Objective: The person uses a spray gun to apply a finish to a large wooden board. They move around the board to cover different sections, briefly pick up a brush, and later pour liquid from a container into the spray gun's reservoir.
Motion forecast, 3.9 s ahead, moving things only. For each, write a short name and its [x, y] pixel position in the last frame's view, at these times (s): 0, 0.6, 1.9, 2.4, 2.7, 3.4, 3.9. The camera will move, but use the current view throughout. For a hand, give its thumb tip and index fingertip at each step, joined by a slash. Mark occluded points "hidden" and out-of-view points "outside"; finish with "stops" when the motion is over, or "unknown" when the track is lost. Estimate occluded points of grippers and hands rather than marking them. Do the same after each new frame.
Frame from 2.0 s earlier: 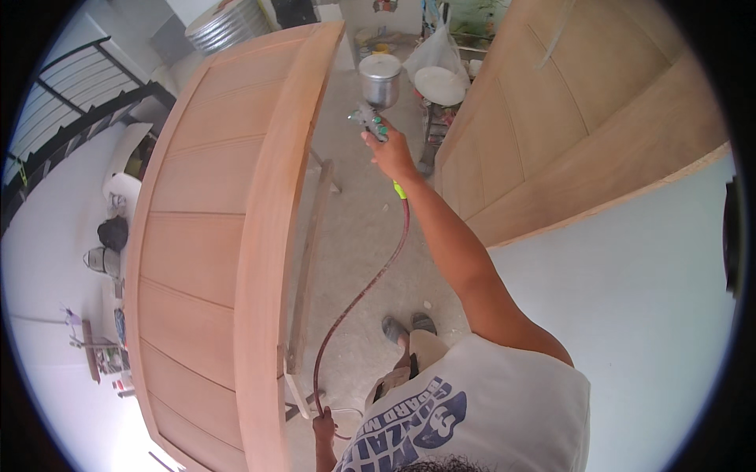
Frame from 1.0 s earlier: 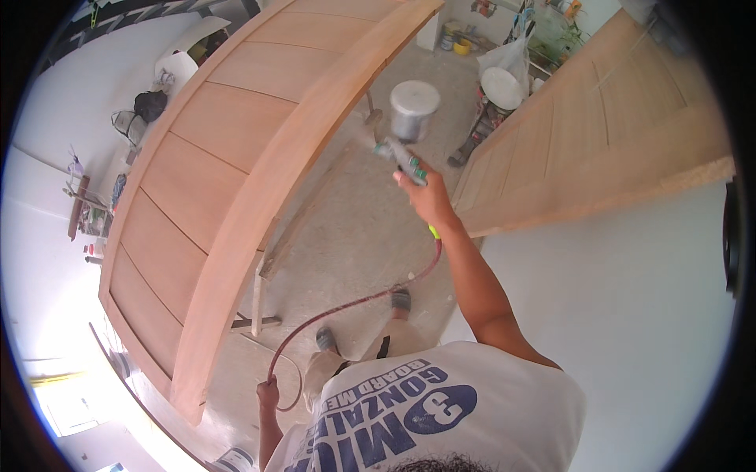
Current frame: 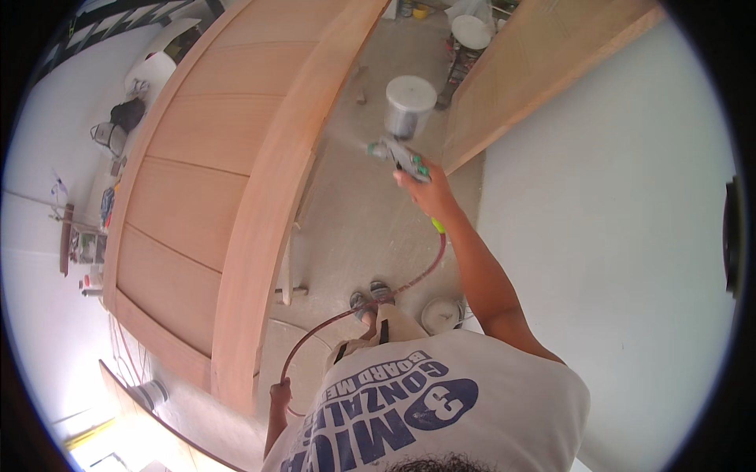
metal spray gun with cup: [403, 137] [393, 198] [340, 362] [320, 398] [330, 390] [330, 432] [264, 463]
red air hose: [360, 308] [356, 330] [301, 409] [306, 410] [305, 411] [305, 435] [277, 447]
left hand: [287, 379]/[291, 394] [288, 388]/[290, 401] [245, 419]/[245, 428] [241, 408]/[238, 417] [242, 419]/[241, 426] [252, 438]/[251, 445] [233, 433]/[232, 435]
right hand: [398, 175]/[399, 153] [393, 243]/[390, 216] [335, 389]/[341, 365] [326, 426]/[327, 402] [324, 416]/[330, 392] [323, 449]/[328, 434] outside/[270, 465]

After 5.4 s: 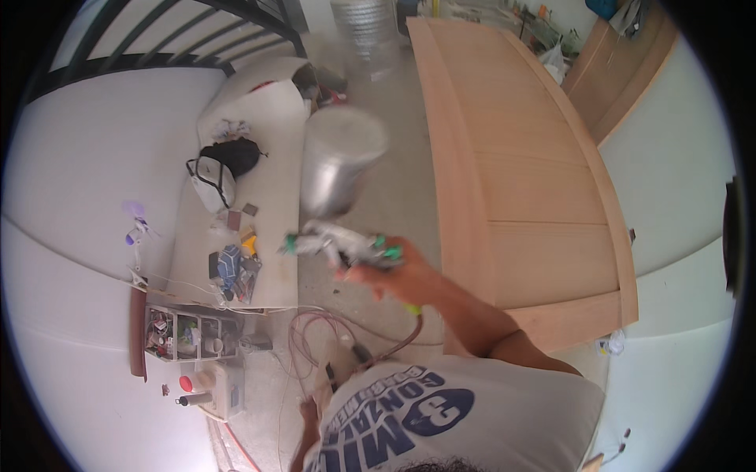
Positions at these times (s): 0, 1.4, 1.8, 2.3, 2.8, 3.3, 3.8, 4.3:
metal spray gun with cup: [338, 218] [479, 18] [498, 31] [498, 65] [565, 136] [582, 153] [540, 108] [478, 65]
red air hose: [390, 352] [404, 80] [422, 92] [418, 89] [460, 116] [473, 121] [442, 105] [402, 79]
left hand: [313, 391]/[311, 397] [376, 94]/[372, 96] [397, 97]/[392, 97] [411, 92]/[408, 92] [433, 96]/[428, 93] [440, 97]/[435, 95] [423, 90]/[420, 87] [398, 72]/[397, 70]
right hand: [344, 275]/[338, 261] [462, 20]/[471, 26] [474, 33]/[480, 40] [487, 62]/[490, 70] [547, 125]/[556, 137] [566, 141]/[574, 153] [524, 100]/[533, 110] [463, 61]/[468, 68]

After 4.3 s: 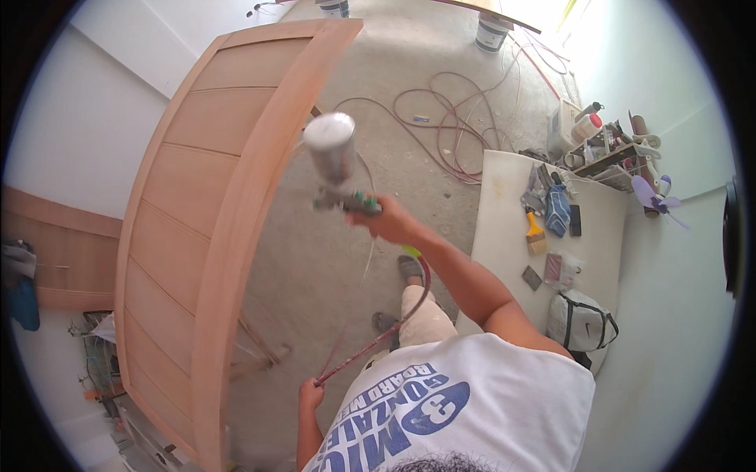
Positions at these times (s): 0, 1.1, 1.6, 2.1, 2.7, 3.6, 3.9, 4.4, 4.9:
metal spray gun with cup: [338, 183] [313, 234] [267, 394] [283, 366] [260, 434] outside outside outside outside
red air hose: [396, 327] [318, 380] [317, 442] [305, 442] [282, 464] outside outside outside outside
left hand: [324, 381]/[318, 386] [278, 415]/[279, 419] [275, 450]/[275, 450] [280, 454]/[279, 456] [256, 458]/[255, 458] [273, 468]/[271, 467] [281, 471]/[280, 470] outside outside
right hand: [348, 216]/[347, 205] [302, 270]/[307, 253] [278, 415]/[281, 406] [283, 385]/[286, 375] [265, 449]/[268, 440] outside outside outside outside

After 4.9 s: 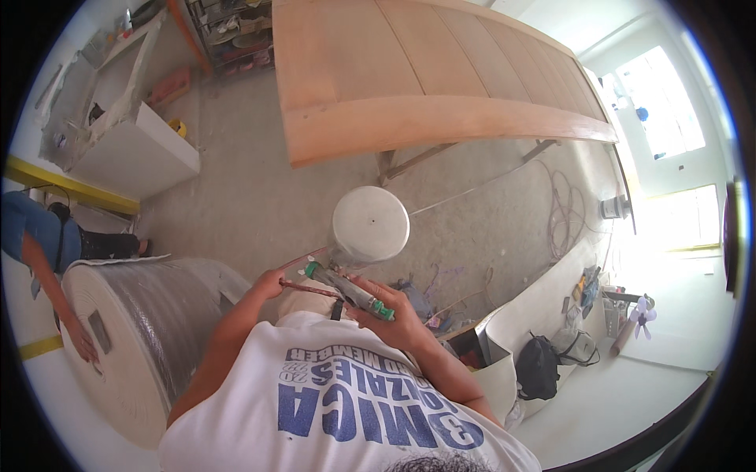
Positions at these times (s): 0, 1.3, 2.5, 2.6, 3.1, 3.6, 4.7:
metal spray gun with cup: [354, 262] [462, 79] [498, 33] [500, 62] [523, 162] [518, 162] [469, 28]
red air hose: [313, 290] hidden [509, 183] [514, 198] [562, 203] [564, 205] [512, 184]
left hand: [289, 282]/[282, 283] [463, 76]/[422, 54] [432, 320]/[430, 321] [439, 316]/[431, 317] [551, 186]/[555, 169] [539, 186]/[545, 173] [428, 321]/[426, 320]
right hand: [354, 308]/[355, 271] [497, 130]/[477, 92] [511, 79]/[488, 74] [519, 106]/[497, 100] [526, 200]/[507, 190] [527, 205]/[509, 195] [492, 61]/[461, 53]

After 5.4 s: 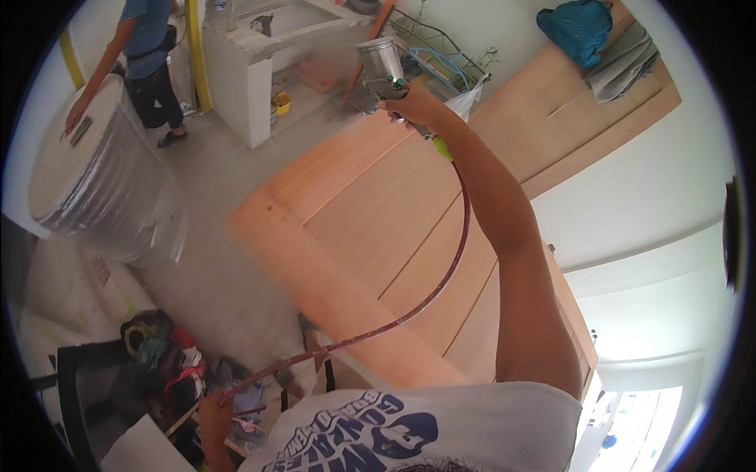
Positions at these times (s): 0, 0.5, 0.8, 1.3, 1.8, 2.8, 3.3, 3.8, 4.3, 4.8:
metal spray gun with cup: [384, 80] [448, 60] [430, 74] [309, 138] [369, 127] [443, 96] [318, 191] [398, 152] [475, 108] [438, 132]
red air hose: [396, 323] [400, 248] [404, 277] [382, 395] [402, 377] [432, 321] [409, 414] [413, 378] [435, 291] [433, 372]
left hand: [230, 395]/[226, 402] [249, 351]/[239, 359] [230, 360]/[222, 366] [225, 421]/[221, 427] [239, 421]/[233, 426] [264, 393]/[256, 395] [236, 433]/[233, 433] [250, 420]/[239, 424] [282, 389]/[274, 385] [227, 414]/[226, 415]
right hand: [382, 105]/[387, 104] [435, 79]/[444, 73] [423, 93]/[430, 92] [322, 174]/[328, 165] [370, 163]/[375, 158] [437, 120]/[442, 116] [339, 235]/[341, 221] [395, 185]/[397, 177] [458, 126]/[468, 113] [432, 159]/[435, 157]

